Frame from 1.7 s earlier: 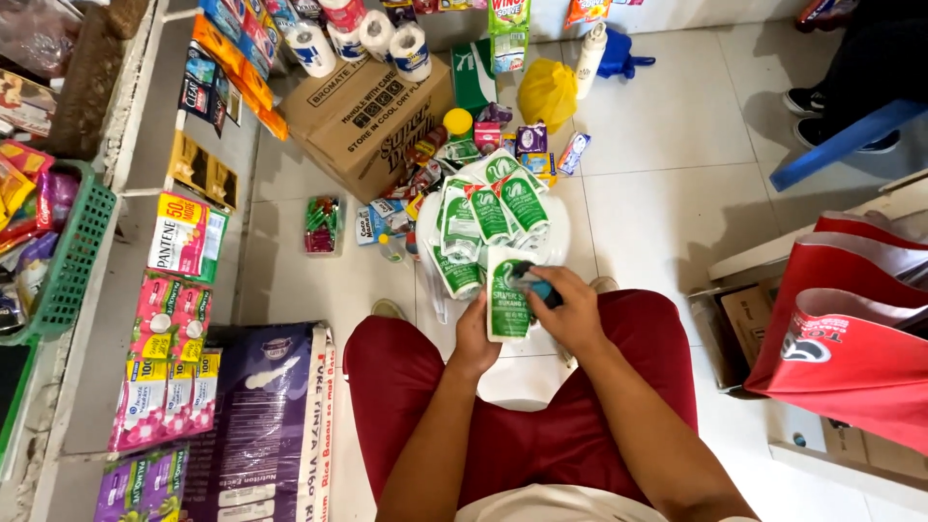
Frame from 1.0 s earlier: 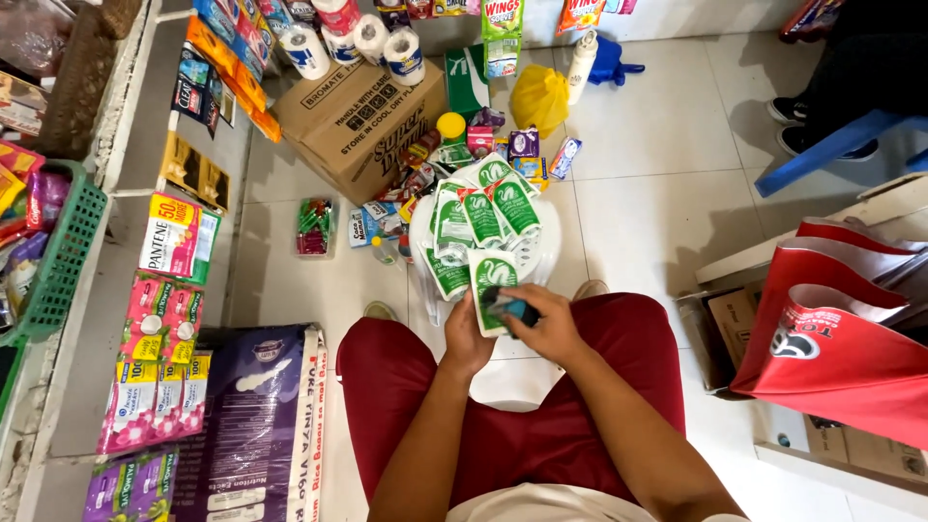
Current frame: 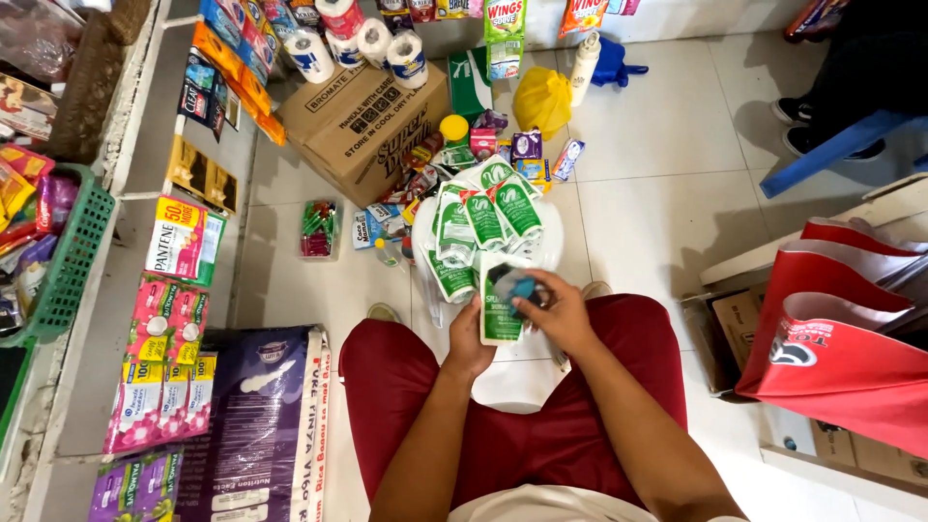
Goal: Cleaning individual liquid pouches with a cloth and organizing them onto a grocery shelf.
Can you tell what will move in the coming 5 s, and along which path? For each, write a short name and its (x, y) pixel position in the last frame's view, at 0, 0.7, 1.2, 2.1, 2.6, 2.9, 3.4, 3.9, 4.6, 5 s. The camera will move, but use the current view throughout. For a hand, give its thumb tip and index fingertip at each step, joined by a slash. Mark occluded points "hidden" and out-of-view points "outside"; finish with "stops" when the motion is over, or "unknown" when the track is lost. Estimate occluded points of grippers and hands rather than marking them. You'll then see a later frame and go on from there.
green and white liquid pouch: (502, 300) (483, 292) (487, 292) (463, 283) (494, 290) (509, 299) (513, 314) (516, 311) (514, 307) (508, 301)
blue and gray cloth: (516, 287) (506, 306) (523, 285) (507, 312) (529, 283) (519, 301) (532, 294) (543, 292) (522, 310) (532, 294)
left hand: (476, 292)/(497, 277) (463, 293)/(477, 274) (493, 308)/(477, 277) (474, 296)/(456, 272) (500, 306)/(488, 278) (518, 324)/(508, 290) (504, 307)/(514, 282) (492, 296)/(517, 291) (488, 301)/(509, 291) (486, 297)/(503, 286)
right hand: (515, 302)/(522, 269) (506, 318)/(512, 282) (517, 297)/(523, 280) (504, 323)/(506, 310) (519, 295)/(531, 276) (519, 316)/(512, 286) (536, 306)/(527, 281) (543, 302)/(534, 279) (526, 320)/(513, 296) (534, 307)/(525, 283)

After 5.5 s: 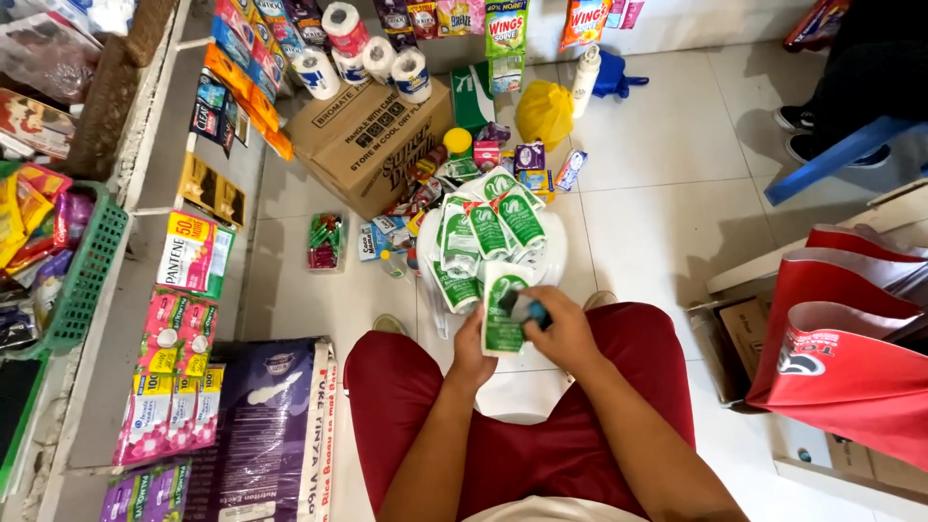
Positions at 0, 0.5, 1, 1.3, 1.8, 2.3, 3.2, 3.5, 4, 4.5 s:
green and white liquid pouch: (503, 309) (494, 291) (486, 291) (493, 302) (492, 305) (514, 317) stops
blue and gray cloth: (526, 309) (505, 324) (521, 317) (531, 311) (530, 313) (553, 290) (556, 296) (562, 295) (548, 305) (570, 290)
left hand: (478, 305)/(497, 297) (484, 309)/(484, 282) (491, 313)/(457, 276) (479, 303)/(487, 288) (491, 306)/(486, 292) (520, 318)/(515, 298) stops
right hand: (528, 323)/(520, 296) (500, 341)/(505, 307) (504, 334)/(512, 305) (512, 324)/(515, 308) (516, 316)/(527, 321) (531, 299)/(545, 294) (538, 298)/(548, 300) (549, 293)/(561, 294) (528, 301)/(542, 306) (552, 288)/(565, 291)

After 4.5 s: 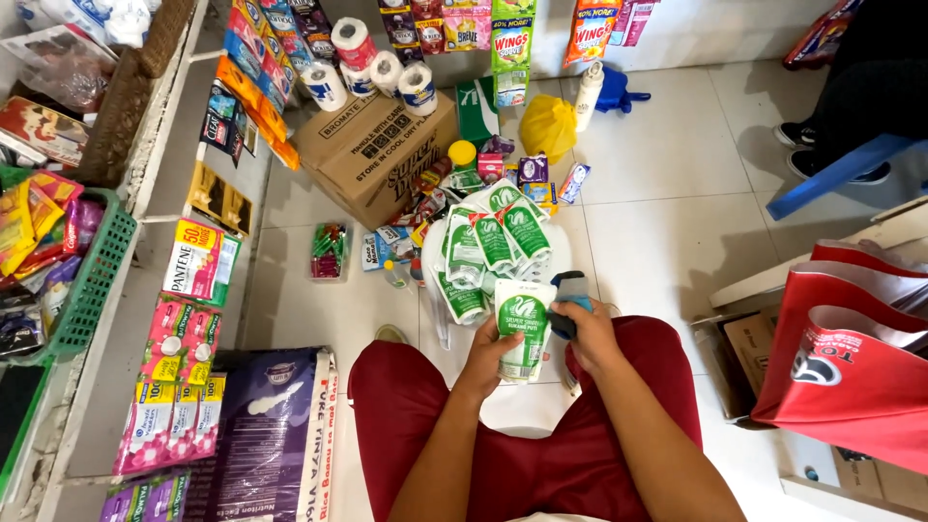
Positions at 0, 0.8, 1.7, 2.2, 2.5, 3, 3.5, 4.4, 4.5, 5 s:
green and white liquid pouch: (522, 331) (523, 332) (523, 334) (506, 323) (507, 331) (512, 330) (518, 331) (525, 350) (527, 352) (532, 343)
blue and gray cloth: (571, 302) (564, 308) (565, 305) (577, 290) (545, 313) (550, 315) (567, 299) (564, 318) (565, 321) (574, 313)
left hand: (524, 335)/(520, 315) (531, 341)/(526, 318) (531, 349)/(527, 325) (514, 334)/(509, 316) (520, 339)/(512, 318) (524, 342)/(518, 318) (525, 342)/(521, 318) (524, 349)/(532, 336) (524, 350)/(532, 337) (525, 347)/(535, 327)
right hand: (553, 300)/(567, 303) (537, 313)/(549, 311) (538, 300)/(542, 307) (560, 288)/(571, 287) (539, 311)/(535, 328) (527, 317)/(535, 325) (556, 288)/(565, 305) (553, 317)/(559, 329) (548, 324)/(559, 334) (549, 312)/(563, 321)

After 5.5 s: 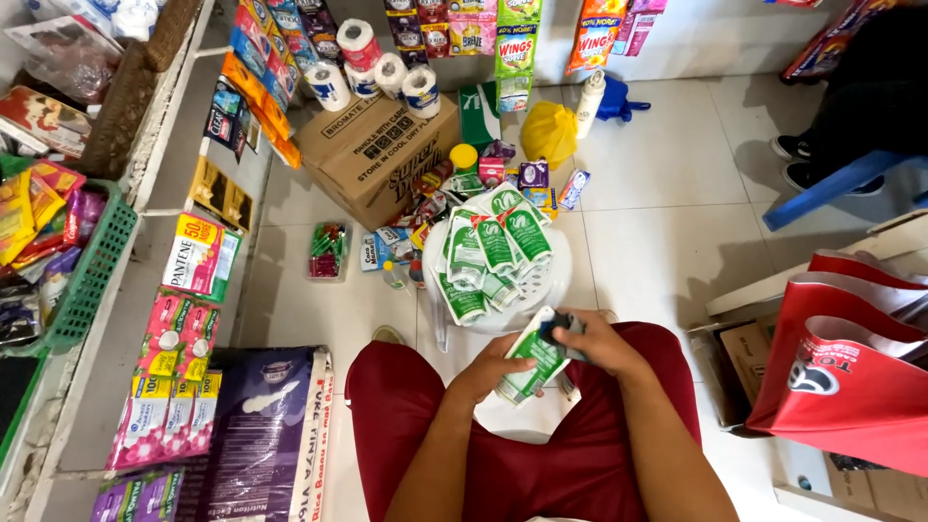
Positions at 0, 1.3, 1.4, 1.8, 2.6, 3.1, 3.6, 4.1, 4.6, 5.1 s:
green and white liquid pouch: (532, 358) (494, 309) (480, 308) (531, 357) (488, 303) (489, 306) (489, 305) (491, 304) (492, 304) (497, 299)
blue and gray cloth: (566, 334) (502, 343) (493, 345) (537, 301) (500, 338) (493, 344) (492, 343) (494, 344) (493, 344) (505, 342)
left hand: (538, 368)/(544, 345) (478, 310)/(497, 309) (457, 314)/(476, 311) (526, 340)/(531, 319) (472, 320)/(480, 306) (469, 323)/(476, 309) (467, 319)/(483, 311) (465, 319)/(487, 313) (461, 310)/(483, 315) (490, 325)/(496, 311)
right hand: (555, 324)/(551, 324) (492, 370)/(487, 326) (486, 382)/(475, 340) (526, 323)/(525, 292) (506, 367)/(495, 323) (511, 360)/(489, 334) (508, 360)/(487, 334) (510, 365)/(488, 334) (507, 360)/(498, 336) (510, 374)/(504, 313)

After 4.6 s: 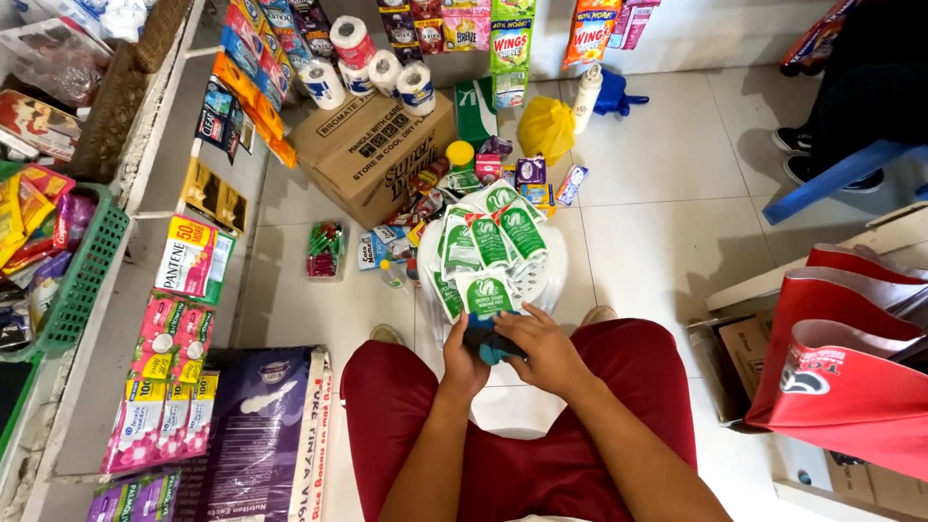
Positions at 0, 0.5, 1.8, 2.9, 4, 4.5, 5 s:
blue and gray cloth: (490, 339) (502, 337) (491, 340) (496, 344) (505, 327) (492, 333) (523, 309)
left hand: (458, 305)/(480, 311) (487, 319)/(493, 306) (468, 313)/(470, 299) (480, 317)/(472, 295) (485, 313)/(483, 295) (461, 308)/(475, 309) (480, 316)/(482, 295)
right hand: (504, 355)/(494, 331) (507, 369)/(500, 307) (502, 372)/(489, 315) (511, 357)/(497, 340) (505, 372)/(504, 300) (499, 366)/(492, 327) (514, 314)/(524, 335)

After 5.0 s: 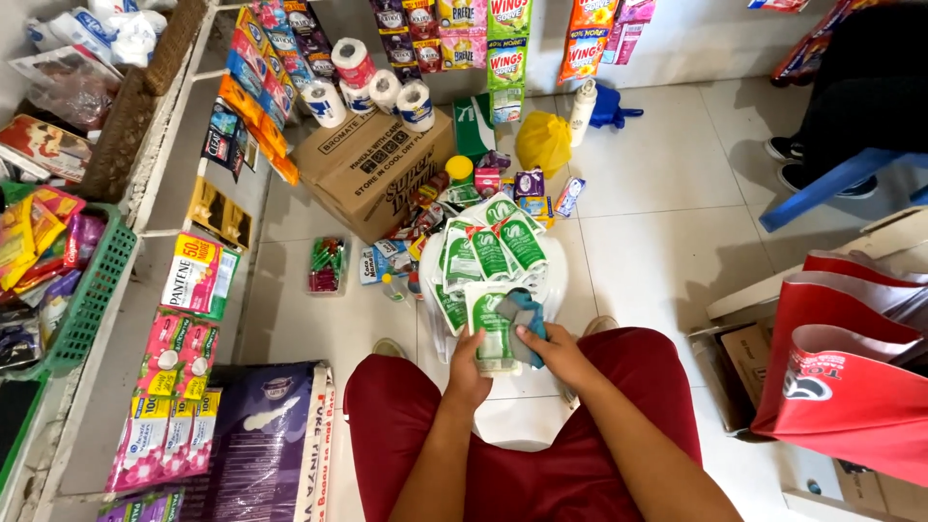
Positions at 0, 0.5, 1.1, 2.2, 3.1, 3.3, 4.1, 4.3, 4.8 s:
green and white liquid pouch: (492, 329) (509, 332) (496, 308) (478, 314) (466, 327) (442, 353) (407, 203) (332, 74) outside
blue and gray cloth: (523, 322) (538, 322) (506, 342) (479, 359) (477, 369) (487, 352) (439, 241) (439, 241) hidden
left hand: (481, 330)/(482, 309) (513, 340)/(493, 316) (477, 330)/(496, 330) (449, 314)/(459, 360) (443, 336)/(457, 343) (430, 341)/(444, 335) (434, 234)/(391, 197) (369, 102)/(323, 77) outside
right hand: (514, 326)/(525, 348) (522, 329)/(536, 342) (501, 358)/(506, 311) (496, 386)/(489, 351) (499, 377)/(494, 366) (512, 366)/(500, 342) (419, 180)/(411, 174) (345, 60)/(341, 49) outside

